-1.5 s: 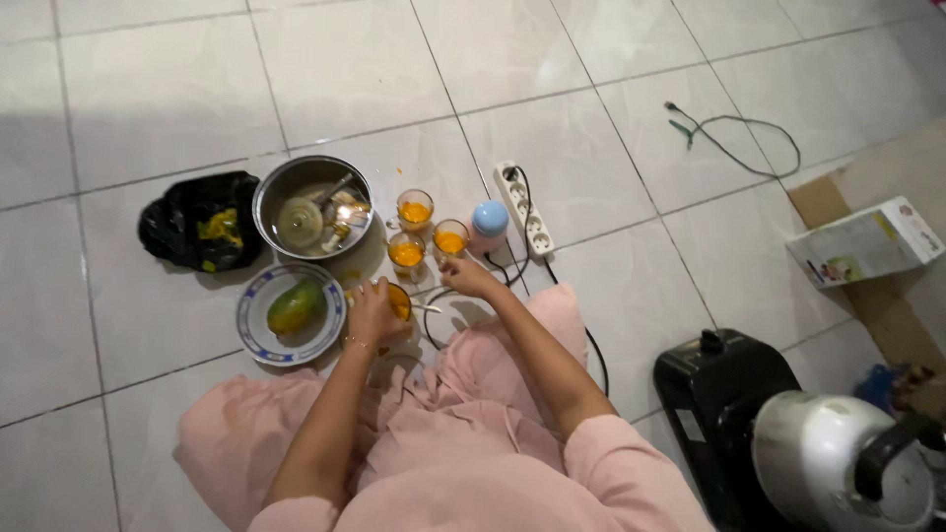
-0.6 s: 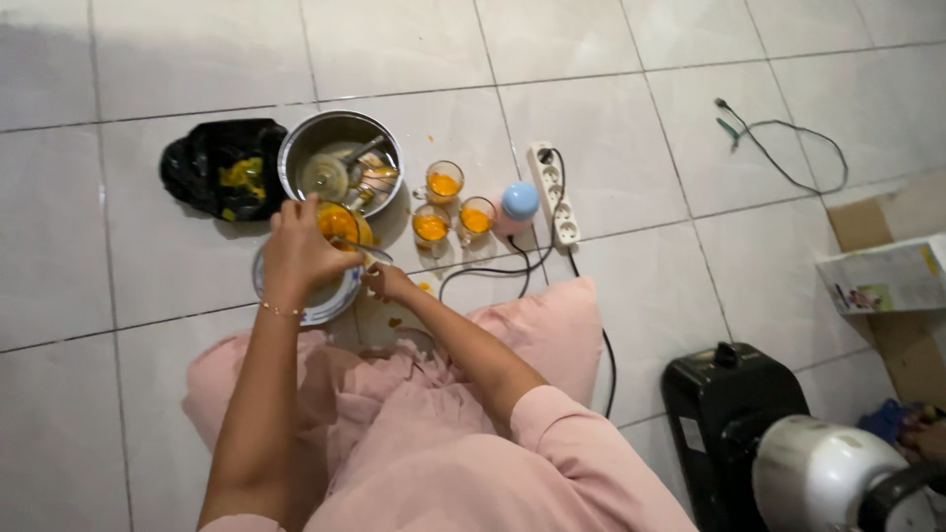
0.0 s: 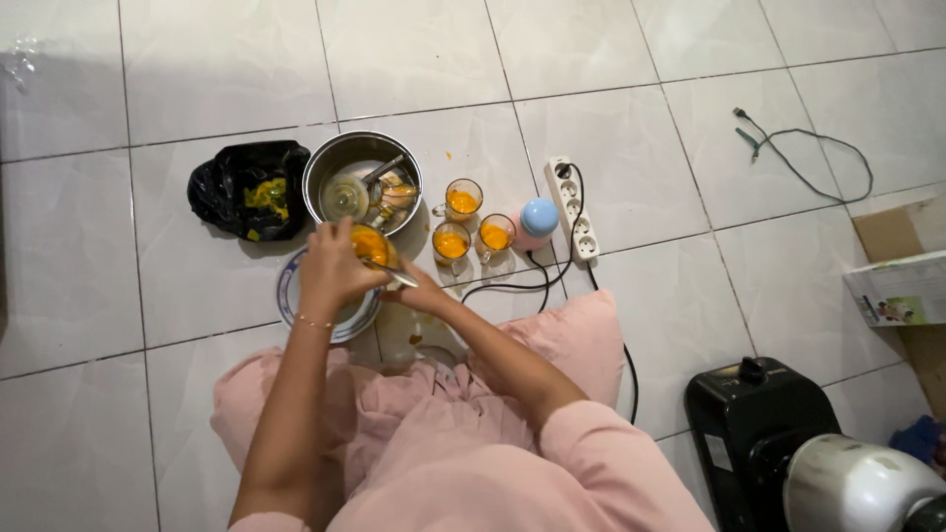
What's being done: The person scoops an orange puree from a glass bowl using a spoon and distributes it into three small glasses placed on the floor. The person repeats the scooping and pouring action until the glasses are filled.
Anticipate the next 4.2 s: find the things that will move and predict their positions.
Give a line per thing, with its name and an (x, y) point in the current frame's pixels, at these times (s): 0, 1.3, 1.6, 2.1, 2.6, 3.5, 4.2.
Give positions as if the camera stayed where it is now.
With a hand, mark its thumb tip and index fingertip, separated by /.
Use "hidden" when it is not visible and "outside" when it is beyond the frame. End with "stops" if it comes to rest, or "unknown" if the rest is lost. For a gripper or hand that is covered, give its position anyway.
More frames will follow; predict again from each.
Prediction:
glass bowl of orange puree: (368, 250) (360, 280) (362, 290) (359, 284) (351, 285) (336, 277) (333, 281)
metal spoon: (389, 270) (394, 283) (396, 296) (392, 289) (387, 288) (376, 278) (373, 281)
small glass cup: (451, 244) (451, 244) (425, 233) (406, 249) (395, 259) stops
small glass cup: (495, 235) (495, 235) (495, 235) (495, 235) (495, 235) (468, 228) (436, 250)
left hand: (387, 279)/(349, 219) (319, 274)/(360, 260) (322, 280)/(359, 268) (313, 278)/(355, 266) (307, 280)/(348, 264) (293, 275)/(338, 259) (292, 277)/(333, 260)
right hand: (380, 297)/(387, 255) (415, 272)/(415, 237) (433, 257)/(435, 254) (407, 277)/(414, 276) (395, 285)/(400, 284) (459, 241)/(464, 240) (433, 270)/(435, 268)

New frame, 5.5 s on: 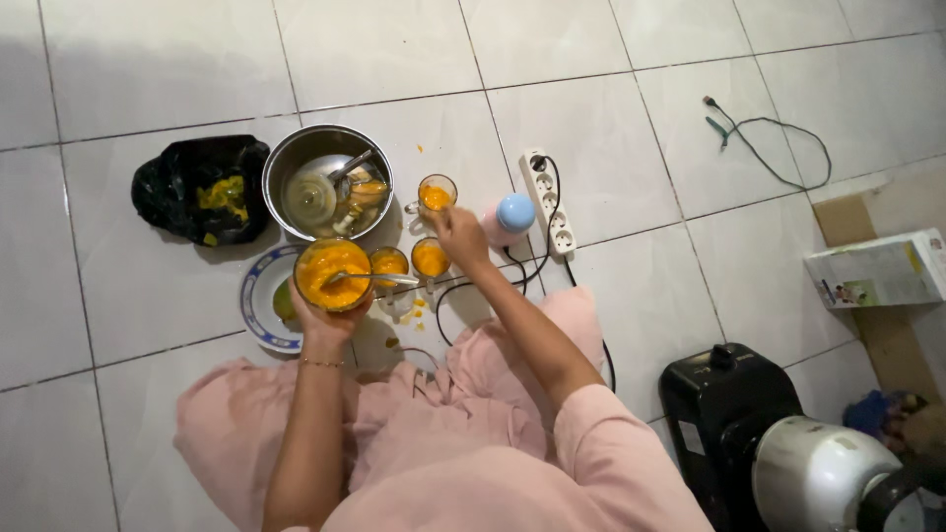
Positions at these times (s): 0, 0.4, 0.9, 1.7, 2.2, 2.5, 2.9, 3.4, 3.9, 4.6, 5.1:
glass bowl of orange puree: (333, 276) (328, 279) (334, 274) (363, 274) (354, 277) (354, 278) (356, 279) (362, 280) (347, 276) (364, 279) (364, 280)
metal spoon: (374, 276) (368, 280) (372, 275) (403, 279) (395, 281) (393, 282) (395, 284) (407, 285) (362, 301) (370, 325) (389, 273)
small glass cup: (436, 195) (434, 202) (452, 192) (468, 248) (464, 253) (463, 253) (462, 250) (476, 248) stops
left hand: (293, 270)/(331, 255) (284, 277)/(327, 259) (291, 267)/(331, 250) (320, 268)/(363, 252) (309, 274)/(355, 256) (307, 275)/(355, 258) (309, 276)/(354, 261) (314, 264)/(352, 251) (298, 270)/(343, 253) (319, 257)/(355, 253) (320, 258)/(350, 247)
right hand: (433, 218)/(440, 210) (452, 197)/(450, 198) (468, 187)/(464, 182) (478, 236)/(470, 231) (473, 241)/(466, 236) (474, 240)/(466, 235) (476, 235)/(467, 232) (435, 276)/(422, 244) (378, 322)/(369, 308) (390, 345)/(372, 336) (399, 284)/(391, 272)

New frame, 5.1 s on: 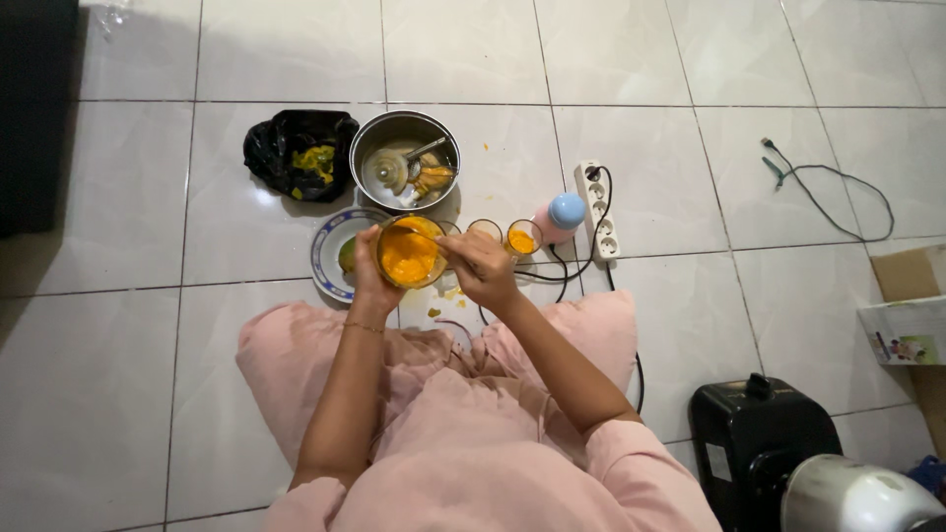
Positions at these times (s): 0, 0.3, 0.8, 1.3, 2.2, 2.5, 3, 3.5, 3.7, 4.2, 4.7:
glass bowl of orange puree: (409, 253) (408, 252) (394, 247) (383, 248) (384, 249) (391, 257) (397, 259) (396, 257) (396, 256) (393, 251) (387, 248)
metal spoon: (436, 239) (425, 250) (441, 252) (478, 223) (460, 231) (499, 201) (428, 240) (424, 244) (420, 246) (417, 256) (435, 255)
left hand: (373, 226)/(401, 220) (371, 227)/(399, 222) (354, 233)/(385, 225) (343, 238)/(370, 231) (345, 236)/(376, 226) (350, 239)/(378, 223) (353, 242)/(382, 219) (352, 240)/(382, 218) (353, 238)/(381, 216) (350, 235)/(377, 219) (346, 240)/(375, 225)
right hand: (444, 252)/(439, 238) (444, 256)/(441, 241) (459, 247)/(453, 243) (504, 221)/(499, 219) (474, 233)/(475, 226) (531, 202)/(524, 199) (443, 252)/(436, 240) (441, 255)/(436, 246) (441, 255)/(436, 246) (442, 256)/(438, 250) (455, 251)/(448, 247)

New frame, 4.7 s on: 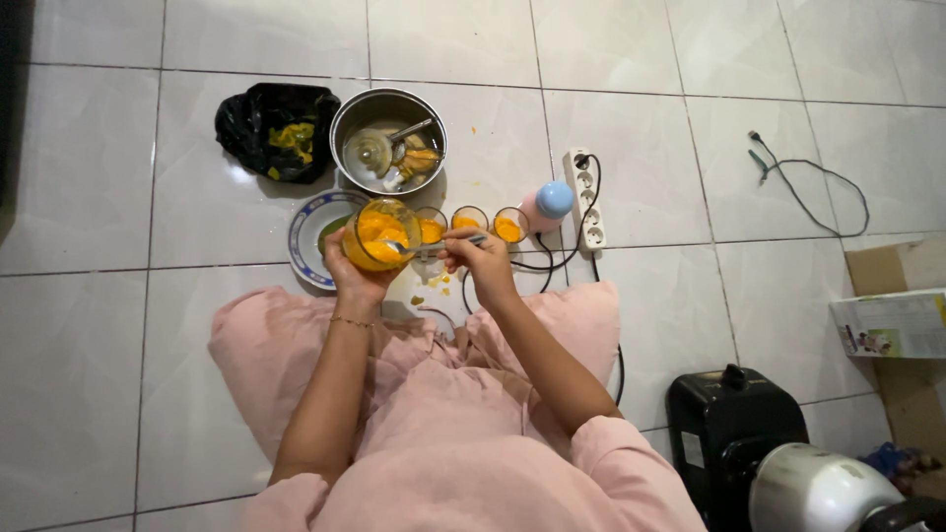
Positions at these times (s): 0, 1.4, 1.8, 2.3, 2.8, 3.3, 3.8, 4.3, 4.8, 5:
glass bowl of orange puree: (383, 236) (391, 236) (398, 240) (403, 240) (400, 242) (402, 245) (402, 243) (429, 246) stops
metal spoon: (433, 245) (486, 224) (505, 212) (421, 248) (422, 236) (438, 241) (455, 240) (474, 236) stops
left hand: (340, 228)/(370, 212) (350, 226)/(378, 208) (356, 228)/(383, 212) (362, 223)/(393, 214) (356, 224)/(385, 212) (359, 229)/(383, 216) (356, 227)/(386, 214) (391, 228)/(420, 220) stops
right hand: (453, 241)/(447, 237) (492, 233)/(490, 225) (527, 211)/(525, 207) (447, 264)/(426, 259) (445, 256)/(427, 245) (451, 244)/(446, 238) (474, 231)/(471, 231) (489, 233)/(485, 231) stops

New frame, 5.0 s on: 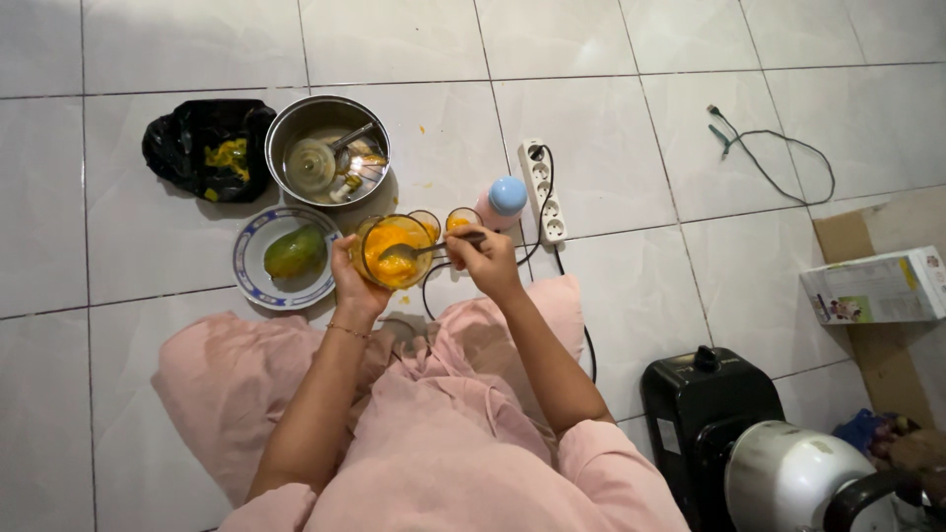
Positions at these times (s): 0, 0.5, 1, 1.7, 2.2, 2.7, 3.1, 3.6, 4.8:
glass bowl of orange puree: (395, 251) (387, 252) (379, 251) (375, 250) (373, 251) (372, 255) (364, 256) (362, 254) (357, 248)
metal spoon: (432, 247) (460, 227) (481, 221) (476, 224) (509, 210) (381, 254) (387, 245) (402, 257) (411, 232)
left hand: (351, 235)/(379, 224) (343, 238)/(375, 224) (336, 240)/(367, 224) (331, 239)/(363, 222) (328, 240)/(362, 224) (327, 241)/(360, 229) (319, 241)/(342, 230) (315, 243)/(340, 226) (315, 240)/(349, 227)
right hand: (451, 239)/(448, 239) (487, 217)/(481, 216) (494, 224)/(493, 219) (486, 237)/(480, 228) (535, 212)/(534, 212) (402, 269)/(390, 263) (408, 258)/(391, 249) (417, 247)/(412, 247) (439, 225)/(433, 223)

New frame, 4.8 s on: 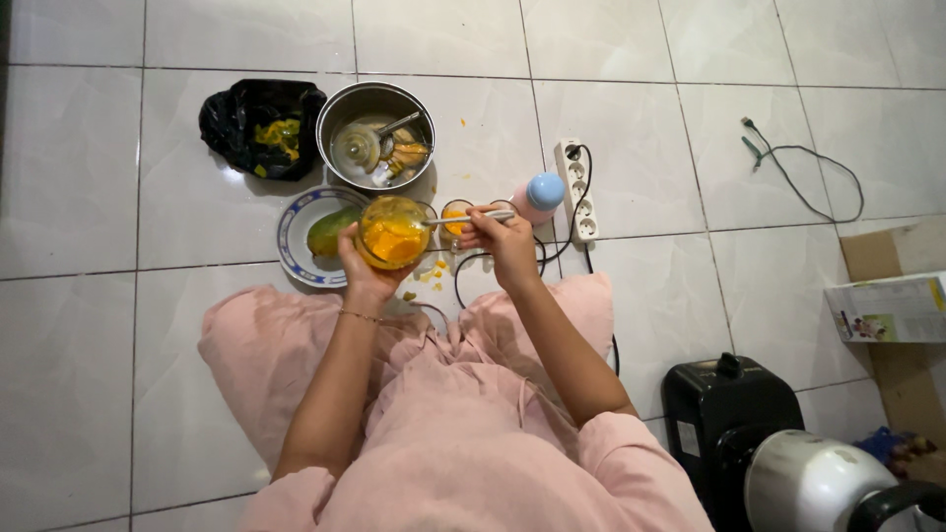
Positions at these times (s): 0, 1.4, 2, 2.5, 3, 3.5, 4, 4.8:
glass bowl of orange puree: (393, 233) (369, 229) (374, 233) (392, 236) (395, 239) (400, 243) (383, 231) (392, 232)
metal spoon: (449, 220) (438, 221) (455, 209) (439, 216) (407, 260) (416, 238) (424, 246) (437, 233)
left hand: (355, 223)/(387, 213) (329, 219)/(362, 204) (332, 222)/(362, 207) (350, 219)/(385, 208) (355, 217)/(383, 212) (358, 220)/(389, 208) (337, 214)/(362, 201) (348, 216)/(375, 204)
right hand: (478, 215)/(471, 212) (456, 240)/(443, 223) (472, 207)/(469, 202) (470, 221)/(462, 209) (433, 281)/(410, 271) (441, 265)/(422, 250) (437, 258)/(430, 249) (456, 239)/(449, 233)

